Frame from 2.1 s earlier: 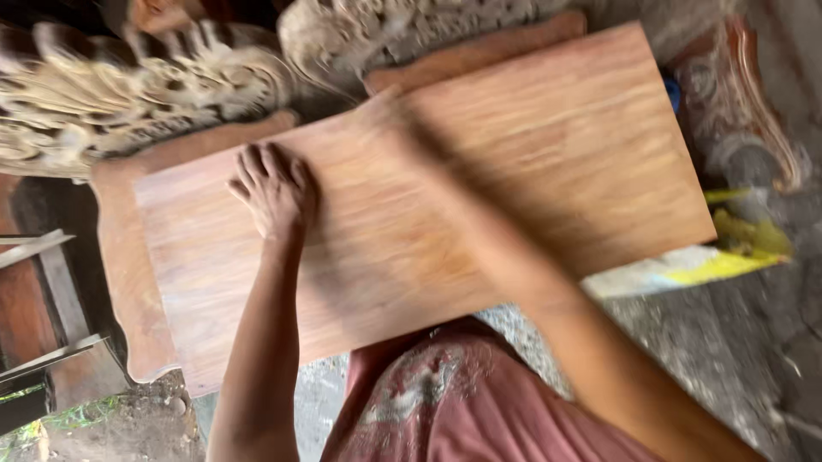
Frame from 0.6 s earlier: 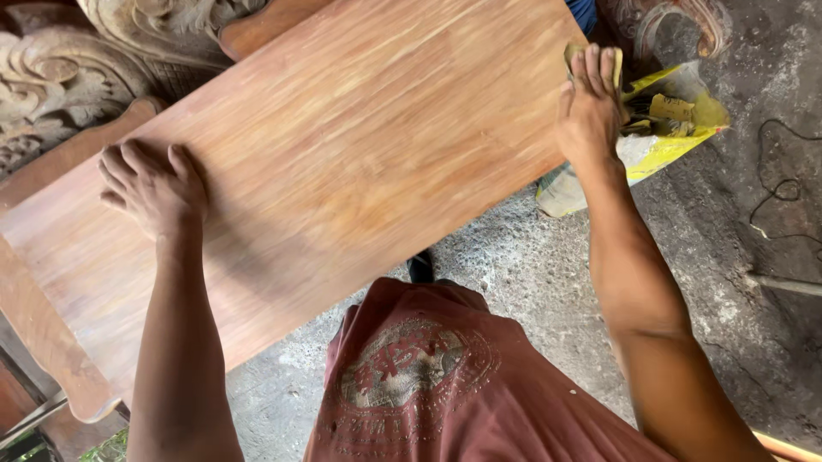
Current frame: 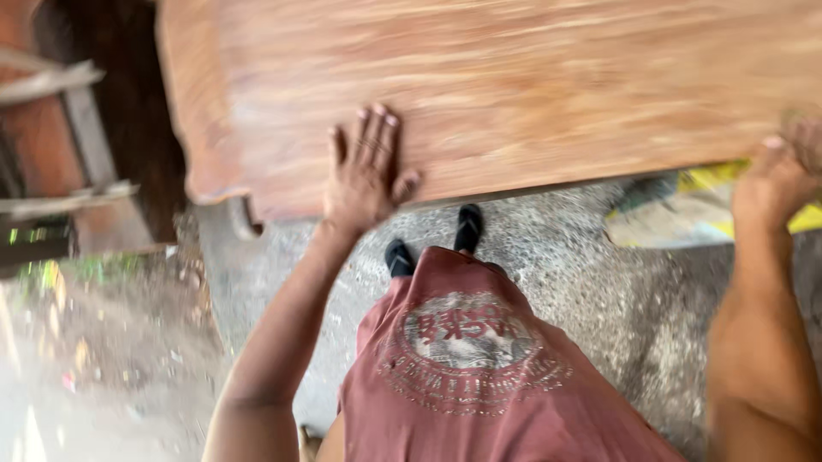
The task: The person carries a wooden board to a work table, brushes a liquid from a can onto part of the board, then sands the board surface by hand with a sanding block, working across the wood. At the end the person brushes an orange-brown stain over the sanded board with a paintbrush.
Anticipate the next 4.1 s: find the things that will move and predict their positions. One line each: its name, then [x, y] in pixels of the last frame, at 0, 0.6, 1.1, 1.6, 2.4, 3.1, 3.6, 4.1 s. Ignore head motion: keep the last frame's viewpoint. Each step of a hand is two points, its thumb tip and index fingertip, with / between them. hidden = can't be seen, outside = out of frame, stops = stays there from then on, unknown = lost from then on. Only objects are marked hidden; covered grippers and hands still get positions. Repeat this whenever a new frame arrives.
yellow and black sanding block: [801, 128] [481, 141] [363, 166] [370, 121] [281, 79] [281, 82] [284, 97] [511, 270]
left hand: [412, 169]/[385, 117] [255, 100]/[225, 86] [261, 101]/[244, 94] unknown
right hand: [755, 137]/[772, 116] [449, 176]/[434, 149] [349, 204]/[329, 189] [363, 147]/[348, 129] [292, 102]/[274, 90] [300, 112]/[284, 98] [297, 130]/[280, 114] [525, 266]/[522, 259]

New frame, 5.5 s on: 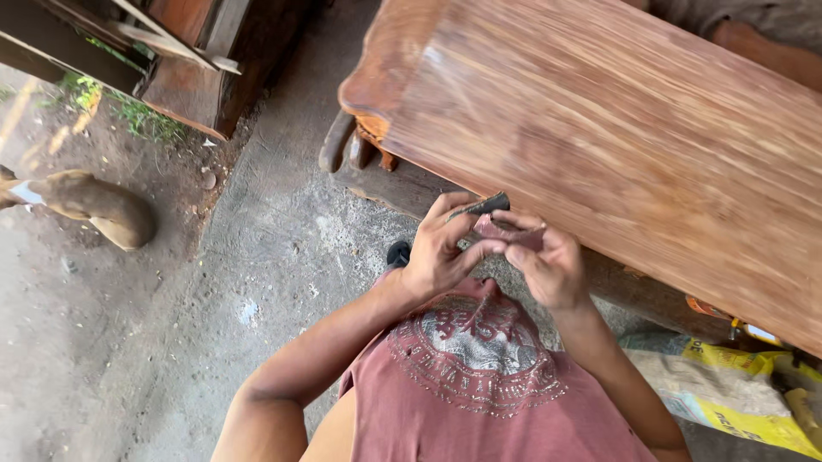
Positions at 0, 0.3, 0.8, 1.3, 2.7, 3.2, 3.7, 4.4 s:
yellow and black sanding block: [480, 207] [383, 72] [394, 51] stops
reddish-brown sandpaper piece: [509, 232] [510, 123] [466, 65] [486, 72] [457, 62] [468, 69] [478, 82] [464, 78]
left hand: [501, 252]/[489, 224] [439, 121]/[404, 81] [442, 98]/[411, 49] [437, 101]/[405, 55] stops
right hand: [520, 247]/[508, 224] [491, 121]/[490, 123] [464, 93]/[452, 72] [470, 98]/[455, 81] [458, 83]/[452, 72] [458, 87]/[449, 78] [468, 92]/[453, 75] [460, 83]/[449, 77]

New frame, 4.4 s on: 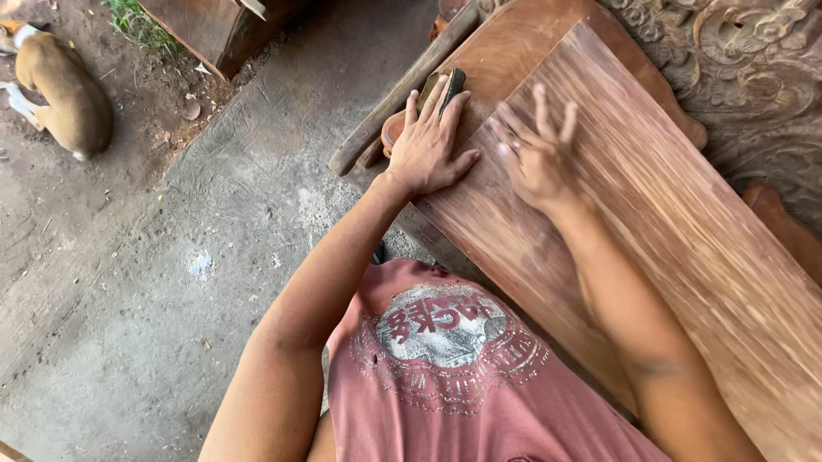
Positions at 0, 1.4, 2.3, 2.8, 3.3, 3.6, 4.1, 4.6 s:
yellow and black sanding block: [444, 90] [440, 90] [442, 89] [443, 88] [443, 87] [441, 88] [406, 74] [290, 164]
reddish-brown sandpaper piece: [510, 139] [507, 157] [504, 152] [504, 152] [497, 135] [497, 134] [540, 207] [555, 225]
left hand: [477, 155]/[462, 95] [469, 157]/[454, 94] [472, 157]/[459, 94] [470, 157]/[459, 96] [471, 155]/[458, 92] [471, 154]/[457, 91] [424, 123]/[410, 84] [292, 175]/[254, 135]
right hand: [504, 143]/[495, 129] [487, 157]/[477, 128] [490, 156]/[482, 135] [488, 153]/[481, 131] [496, 147]/[484, 126] [491, 137]/[478, 113] [525, 212]/[524, 188] [538, 212]/[550, 202]

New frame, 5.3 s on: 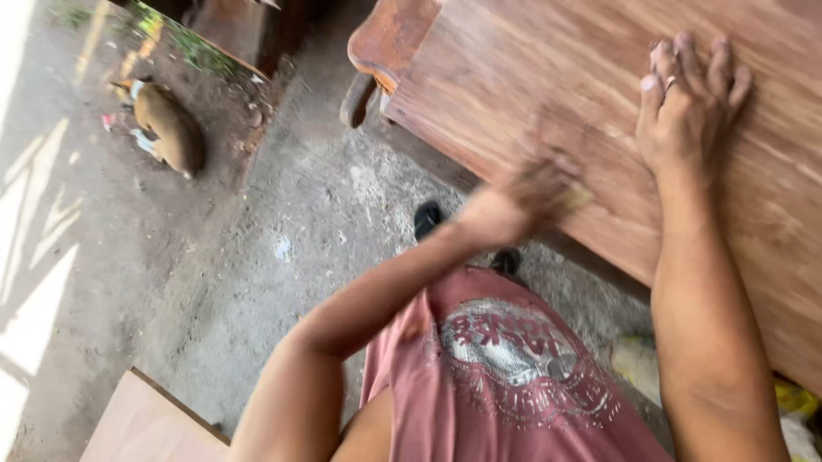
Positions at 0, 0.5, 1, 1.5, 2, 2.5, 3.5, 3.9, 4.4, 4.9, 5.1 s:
yellow and black sanding block: [565, 190] [513, 129] [452, 35] [588, 134] [578, 171] [495, 11] [637, 56] outside outside outside outside
reddish-brown sandpaper piece: [660, 62] [641, 58] [646, 57] [656, 61] [658, 62] [658, 64] [728, 65] outside outside outside outside
left hand: [522, 207]/[550, 179] [508, 168]/[527, 118] [491, 80]/[496, 41] [538, 138]/[564, 99] [537, 164]/[574, 131] [504, 65]/[529, 25] [600, 66]/[623, 15] outside outside outside outside
right hand: [656, 85]/[662, 51] [633, 73]/[642, 39] [639, 69]/[651, 38] [652, 75]/[659, 47] [652, 84]/[660, 54] [652, 81]/[661, 56] [715, 82]/[734, 54] outside outside outside outside

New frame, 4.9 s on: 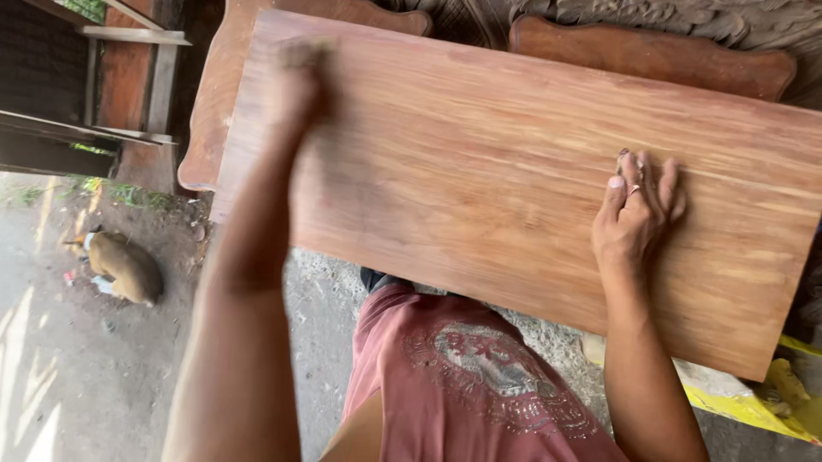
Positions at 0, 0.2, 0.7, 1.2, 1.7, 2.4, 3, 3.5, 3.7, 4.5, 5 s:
yellow and black sanding block: [311, 54] [311, 53] [318, 56] [322, 56] [590, 113] [264, 189] [418, 265] [483, 257] [713, 328] [682, 219] [815, 223]
reddish-brown sandpaper piece: [624, 164] [590, 143] [648, 187] [708, 233] [772, 281] [567, 200] [417, 229] [401, 159] [392, 156] [363, 159] [470, 255]
left hand: [324, 66]/[323, 30] [297, 64]/[285, 39] [329, 73]/[319, 47] [333, 76]/[324, 46] [584, 137]/[605, 98] [244, 196]/[255, 206] [406, 258]/[412, 245] [402, 213]/[401, 178] [406, 208]/[402, 174] [369, 190]/[367, 170] [445, 282]/[465, 256]
right hand: [614, 180]/[622, 158] [578, 153]/[584, 125] [457, 63]/[431, 38] [357, 44]/[358, 30] [746, 279]/[761, 260] [565, 203]/[572, 215] [415, 262]/[432, 245] [470, 268]/[461, 253] [666, 334]/[671, 297] [639, 215]/[635, 214] [784, 242]/[783, 219]

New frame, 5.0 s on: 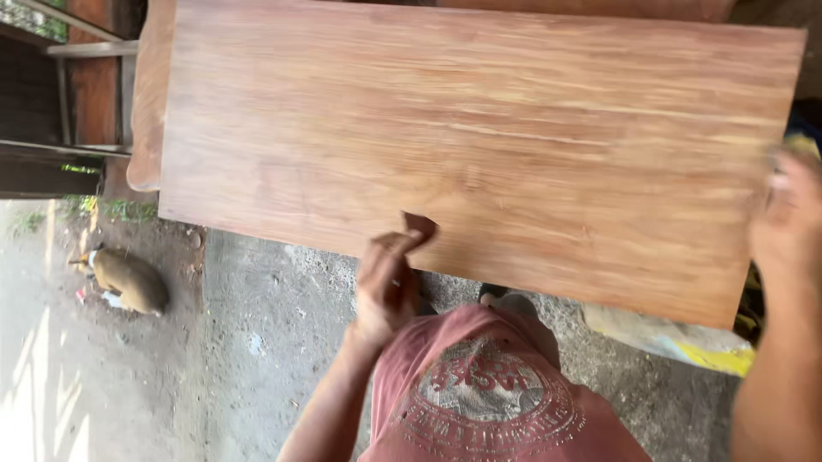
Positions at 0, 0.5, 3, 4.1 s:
yellow and black sanding block: [794, 154] [573, 361] hidden hidden
reddish-brown sandpaper piece: [419, 230] [508, 332] hidden hidden
left hand: [398, 261]/[411, 231] [476, 339]/[514, 306] [255, 220]/[243, 200] [204, 181]/[191, 167]
right hand: [763, 180]/[758, 155] [597, 378]/[603, 375] outside outside

